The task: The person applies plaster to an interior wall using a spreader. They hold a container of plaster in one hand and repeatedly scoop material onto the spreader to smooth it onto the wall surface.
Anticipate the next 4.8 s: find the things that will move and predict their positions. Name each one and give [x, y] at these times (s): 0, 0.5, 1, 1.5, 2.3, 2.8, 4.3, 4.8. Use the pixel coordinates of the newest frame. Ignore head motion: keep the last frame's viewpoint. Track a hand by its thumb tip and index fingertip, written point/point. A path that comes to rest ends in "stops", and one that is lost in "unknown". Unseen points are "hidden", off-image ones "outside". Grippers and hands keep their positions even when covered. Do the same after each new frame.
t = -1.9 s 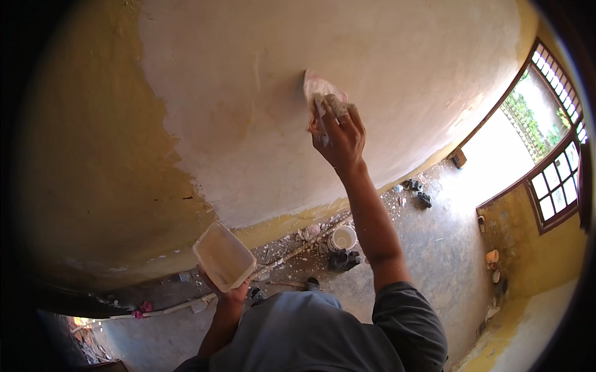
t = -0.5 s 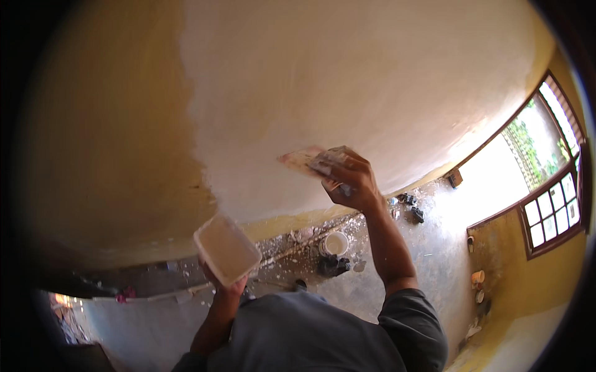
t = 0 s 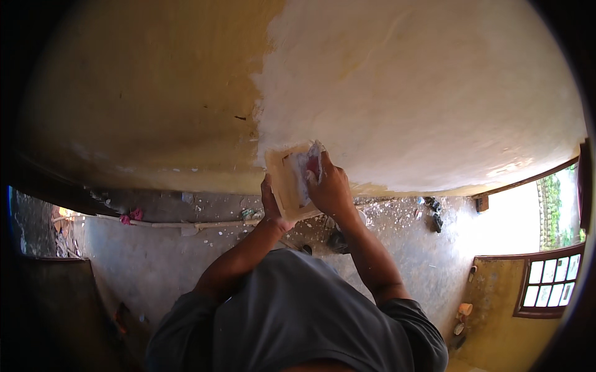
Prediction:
rectangular plastic plaster container: [292, 184] [310, 187] [300, 180] [215, 199] [192, 200] [194, 201] [250, 189] [255, 187]
plaster-coated red spreader: [306, 170] [327, 173] [378, 186] [294, 179] [295, 153] [302, 168] [263, 175] [268, 175]
left hand: [265, 172]/[294, 161] [285, 172]/[311, 168] [265, 168]/[293, 157] [182, 202]/[204, 183] [161, 201]/[183, 186] [163, 199]/[186, 186] [223, 173]/[257, 170] [231, 173]/[261, 173]
right hand: [309, 173]/[315, 153] [326, 176]/[335, 152] [384, 187]/[386, 180] [294, 184]/[291, 181] [299, 148]/[299, 147] [309, 174]/[307, 170] [266, 174]/[288, 163] [263, 178]/[288, 167]

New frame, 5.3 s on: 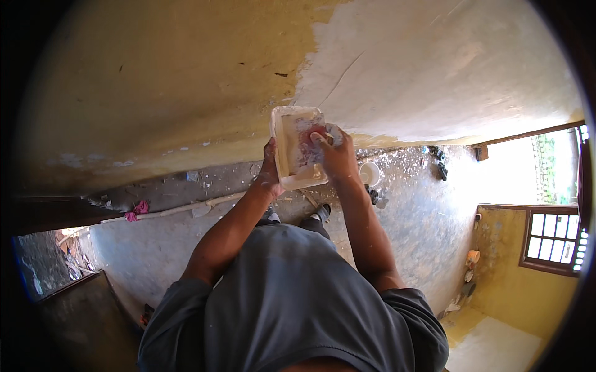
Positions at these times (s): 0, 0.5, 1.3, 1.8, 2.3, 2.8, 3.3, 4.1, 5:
rectangular plastic plaster container: [296, 149] [226, 163] [225, 175] [221, 177] [210, 187] [227, 174] [231, 178] [230, 183] [224, 183]
plaster-coated red spreader: [313, 139] [348, 151] [379, 113] [400, 119] [334, 136] [386, 72] [406, 124] [391, 107] [388, 134]
left hand: [271, 134]/[305, 131] [192, 167]/[214, 147] [194, 175]/[215, 160] [190, 178]/[211, 161] [181, 190]/[202, 173] [198, 177]/[218, 161] [201, 179]/[222, 163] [198, 188]/[221, 169] [193, 190]/[214, 170]
right hand: [314, 136]/[319, 131] [350, 152]/[350, 148] [378, 105]/[378, 101] [401, 124]/[400, 121] [335, 135]/[336, 131] [402, 68]/[397, 67] [412, 134]/[409, 129] [393, 104]/[400, 105] [395, 141]/[394, 134]

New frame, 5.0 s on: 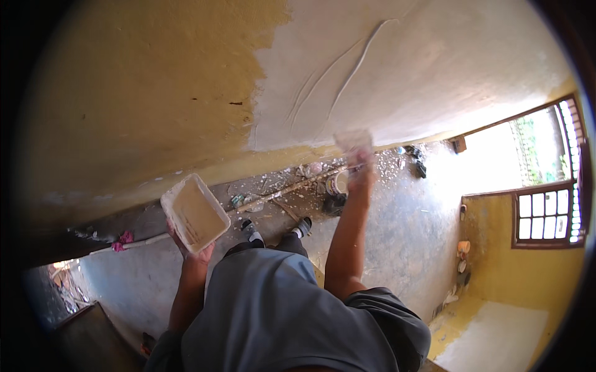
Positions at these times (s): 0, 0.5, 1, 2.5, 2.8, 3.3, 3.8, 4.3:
rectangular plastic plaster container: [196, 213] [185, 221] [203, 198] [190, 217] [196, 209] [196, 205] [185, 212] [187, 213]
plaster-coated red spreader: [355, 145] [318, 142] [376, 56] [293, 152] [314, 122] [367, 17] [262, 178] [269, 147]
left hand: [167, 223]/[185, 201] [158, 229]/[175, 209] [173, 202]/[194, 184] [161, 224]/[180, 205] [167, 216]/[186, 197] [168, 212]/[186, 192] [158, 222]/[176, 203] [159, 222]/[179, 203]
right hand: [362, 152]/[361, 145] [321, 141]/[324, 138] [408, 53]/[398, 58] [291, 152]/[295, 145] [320, 119]/[318, 115] [414, 29]/[390, 22] [266, 185]/[268, 179] [273, 155]/[273, 149]

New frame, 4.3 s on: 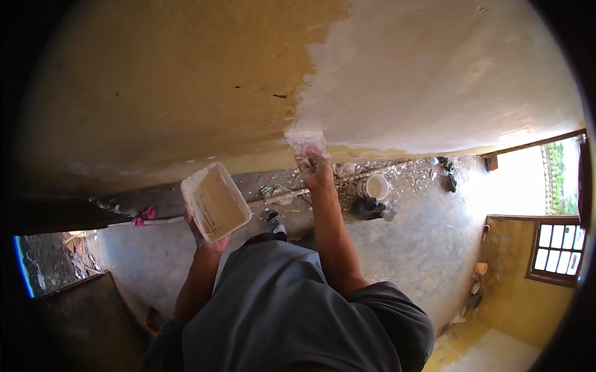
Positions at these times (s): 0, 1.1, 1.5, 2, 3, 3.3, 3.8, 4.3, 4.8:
rectangular plastic plaster container: [216, 202] [223, 219] [222, 220] [223, 215] [216, 220] [217, 218] [213, 218] [218, 214] [220, 209]
plaster-coated red spreader: [307, 143] [329, 122] [346, 160] [352, 130] [312, 125] [359, 143] [320, 159] [427, 91] [376, 139]
left hand: [186, 208]/[208, 191] [193, 218]/[213, 201] [193, 219]/[212, 203] [193, 215]/[216, 199] [187, 222]/[208, 205] [189, 222]/[210, 205] [187, 221]/[207, 204] [190, 217]/[212, 200] [192, 212]/[216, 195]
right hand: [311, 152]/[311, 146] [324, 135]/[326, 138] [346, 164]/[346, 164] [345, 133]/[350, 132] [308, 131]/[325, 124] [347, 144]/[357, 142] [323, 155]/[324, 152] [429, 98]/[430, 91] [377, 136]/[381, 131]

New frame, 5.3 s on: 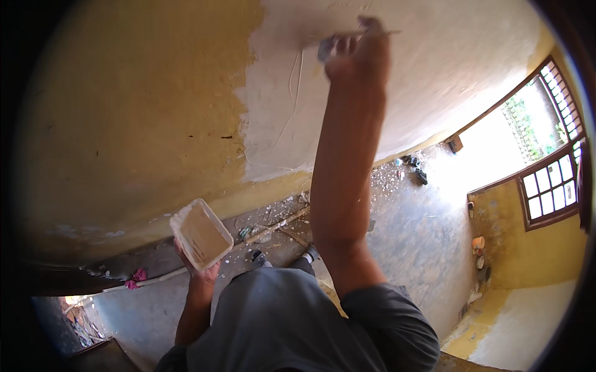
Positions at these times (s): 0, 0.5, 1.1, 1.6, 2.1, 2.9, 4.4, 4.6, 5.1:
plaster-coated red spreader: [349, 39] outside hidden [407, 63] outside hidden [339, 33] [325, 111] [308, 137]
right hand: [357, 22]/[357, 23] outside unknown

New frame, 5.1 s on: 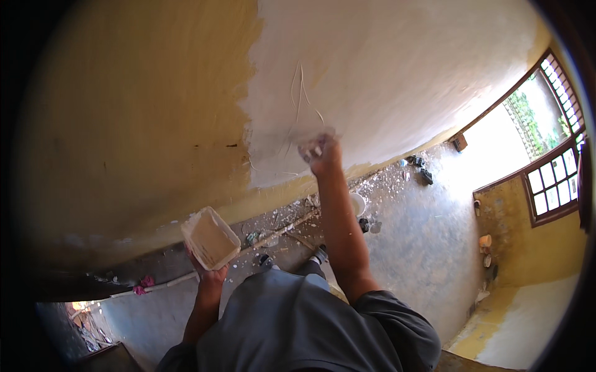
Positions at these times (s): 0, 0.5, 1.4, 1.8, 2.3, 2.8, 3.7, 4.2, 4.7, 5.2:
rectangular plastic plaster container: [210, 239] [211, 237] [198, 247] [209, 243] [216, 239] [216, 237] [215, 239] [225, 236] [236, 243] [225, 263]
plaster-coated red spreader: [317, 141] [445, 11] [342, 175] [324, 169] [382, 127] [433, 77] [391, 45] [341, 89] [301, 128] [295, 181]
left hand: [186, 244]/[203, 227] [187, 244]/[204, 224] [173, 257]/[189, 236] [185, 250]/[203, 232] [189, 246]/[206, 229] [189, 242]/[208, 223] [189, 247]/[206, 228] [197, 243]/[213, 223] [211, 257]/[223, 234] [204, 279]/[212, 257]
right hand: [321, 134]/[322, 138] outside [335, 176]/[340, 168] [337, 169]/[338, 170] [391, 116]/[382, 118] [426, 85]/[435, 76] [386, 60]/[392, 51] outside [299, 141]/[289, 130] [295, 193]/[286, 184]

